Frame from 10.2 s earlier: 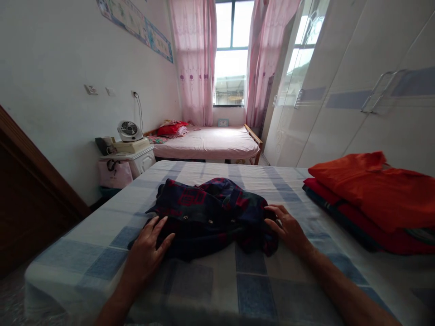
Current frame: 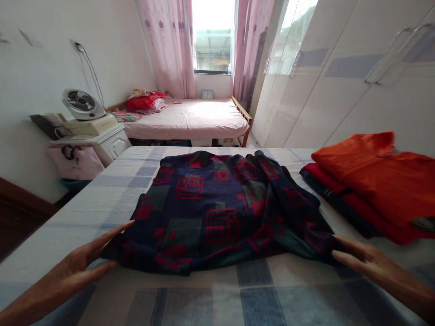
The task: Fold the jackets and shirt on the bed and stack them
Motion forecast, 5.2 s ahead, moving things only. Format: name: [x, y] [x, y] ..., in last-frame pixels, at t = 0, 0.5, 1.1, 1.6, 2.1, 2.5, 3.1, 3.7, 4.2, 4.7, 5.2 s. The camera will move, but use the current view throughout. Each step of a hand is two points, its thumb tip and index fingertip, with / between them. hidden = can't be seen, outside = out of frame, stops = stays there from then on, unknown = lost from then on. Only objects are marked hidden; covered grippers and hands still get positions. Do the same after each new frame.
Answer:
navy jacket with red and green pattern: [217, 213] [224, 196] [224, 199] [221, 199] [225, 195] [226, 195] [227, 196] [229, 201] [234, 197] stops
left hand: [113, 264]/[126, 225] [142, 199]/[135, 189] [134, 220]/[136, 210] [167, 214]/[173, 203] [166, 208]/[167, 204] [162, 199]/[167, 191] [165, 212]/[168, 201] [263, 154]/[258, 155] [218, 182]/[209, 169] [193, 190]/[187, 184] [201, 187]/[197, 184]
right hand: [332, 251]/[323, 241] [322, 202]/[313, 199] [319, 215]/[318, 206] [276, 177]/[281, 174] [310, 134]/[305, 136] [292, 155]/[290, 149] [293, 213]/[286, 212] stops

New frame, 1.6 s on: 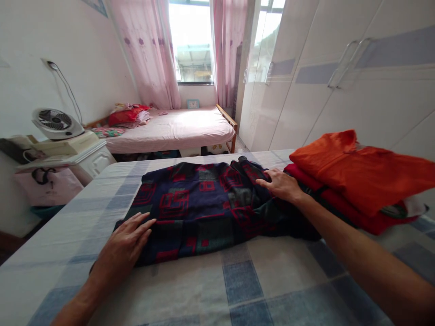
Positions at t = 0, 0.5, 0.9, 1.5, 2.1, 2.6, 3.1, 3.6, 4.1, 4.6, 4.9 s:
navy jacket with red and green pattern: [207, 210] [210, 206] [211, 206] [213, 206] [216, 211] [218, 207] stops
left hand: [149, 234]/[156, 221] [148, 228]/[150, 223] [143, 219]/[149, 209] [148, 232]/[151, 219] [245, 159]/[242, 160] [198, 194]/[189, 182] [176, 205]/[170, 199] [185, 200]/[181, 197] [176, 224]/[170, 216] [164, 220]/[160, 217] [180, 221]/[173, 214]
right hand: [259, 181]/[264, 177] [285, 137]/[280, 139] [271, 159]/[269, 153] [279, 215]/[273, 215] [281, 216]/[272, 216] [280, 215]/[272, 216] [278, 217]/[273, 217] [279, 217]/[273, 218] [286, 211]/[280, 205] [289, 215]/[283, 210] [289, 215]/[283, 213]

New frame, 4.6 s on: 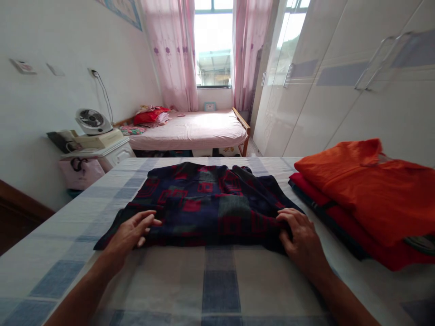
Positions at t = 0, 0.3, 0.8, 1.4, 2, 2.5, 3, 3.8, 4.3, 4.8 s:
left hand: [153, 214]/[153, 211] [168, 217]/[165, 210] [171, 216]/[166, 215] [154, 218]/[154, 204] [156, 223]/[157, 215] [151, 224]/[150, 214] [176, 207]/[180, 198] [202, 198]/[206, 189] stops
right hand: [284, 227]/[277, 221] [284, 228]/[278, 224] [283, 228]/[278, 224] [284, 229]/[277, 229] [280, 230]/[274, 226] [279, 233]/[274, 230] [257, 216]/[253, 215] [278, 169]/[276, 169] [272, 170]/[271, 171] [247, 164]/[250, 168]

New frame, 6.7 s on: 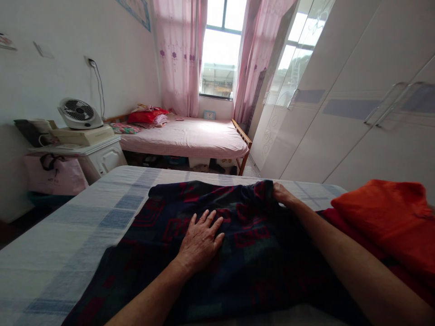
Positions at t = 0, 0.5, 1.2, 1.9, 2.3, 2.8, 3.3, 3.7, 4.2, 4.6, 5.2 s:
navy jacket with red and green pattern: [219, 252] [220, 248] [213, 247] [211, 240] [212, 238] [220, 255] [224, 257] [223, 255] [229, 255] [229, 257] [230, 251]
right hand: [264, 190]/[261, 192] [275, 176]/[277, 162] [267, 186]/[269, 188] [264, 177]/[264, 186] [261, 180]/[259, 179] [287, 213]/[278, 203] [303, 222]/[295, 210] [244, 207]/[240, 202] [245, 201]/[243, 203] stops

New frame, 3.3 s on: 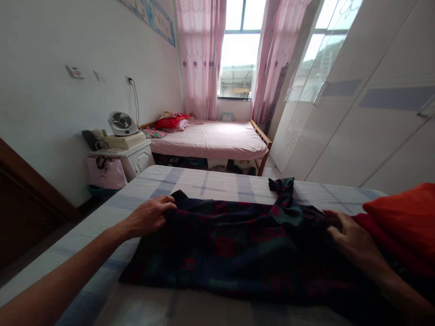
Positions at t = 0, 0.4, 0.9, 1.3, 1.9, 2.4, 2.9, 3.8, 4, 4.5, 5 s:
navy jacket with red and green pattern: [241, 249] [241, 249] [246, 249] [246, 251] [247, 247] [237, 247] [231, 247] [234, 245] [233, 247] [245, 250] [255, 252]
left hand: [164, 212]/[179, 207] [185, 202]/[188, 202] [177, 193]/[179, 196] [175, 198]/[176, 198] [175, 187]/[172, 185] [175, 219]/[180, 208] [209, 239]/[215, 223] [192, 211]/[201, 205] [187, 213]/[200, 210] [204, 246]/[227, 229] [219, 251]/[217, 234]
right hand: [327, 224]/[319, 212] [262, 206]/[258, 201] [262, 201]/[261, 202] [261, 202]/[260, 203] [260, 199]/[258, 200] [265, 204]/[262, 208] [288, 187]/[286, 186] [319, 209]/[310, 205] [325, 208]/[315, 204] [322, 229]/[305, 210] [321, 223]/[315, 222]

